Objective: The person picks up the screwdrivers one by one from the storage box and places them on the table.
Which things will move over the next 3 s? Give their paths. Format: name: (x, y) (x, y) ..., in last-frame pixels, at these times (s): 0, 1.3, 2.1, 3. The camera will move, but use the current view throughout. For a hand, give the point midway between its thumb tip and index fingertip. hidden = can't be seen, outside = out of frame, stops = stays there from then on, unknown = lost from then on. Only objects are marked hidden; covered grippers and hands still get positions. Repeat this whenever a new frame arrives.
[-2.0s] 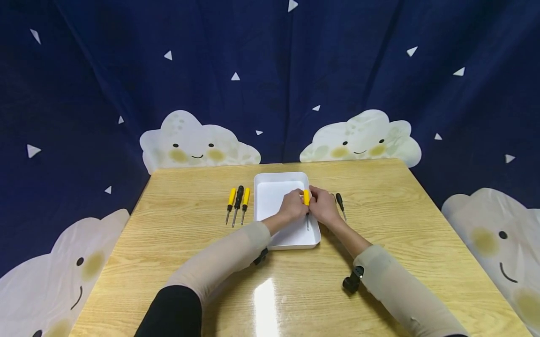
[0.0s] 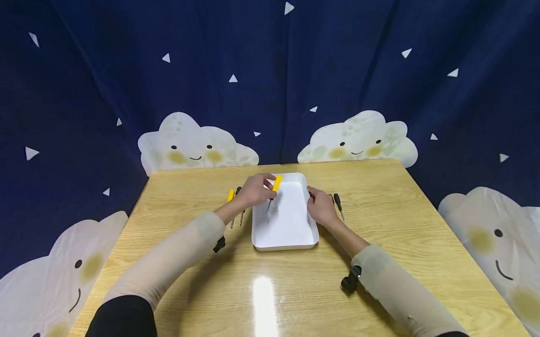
yellow-handled screwdriver: (274, 191) (238, 184) (224, 190) hidden
left hand: (278, 186) (242, 180) (227, 186) unknown

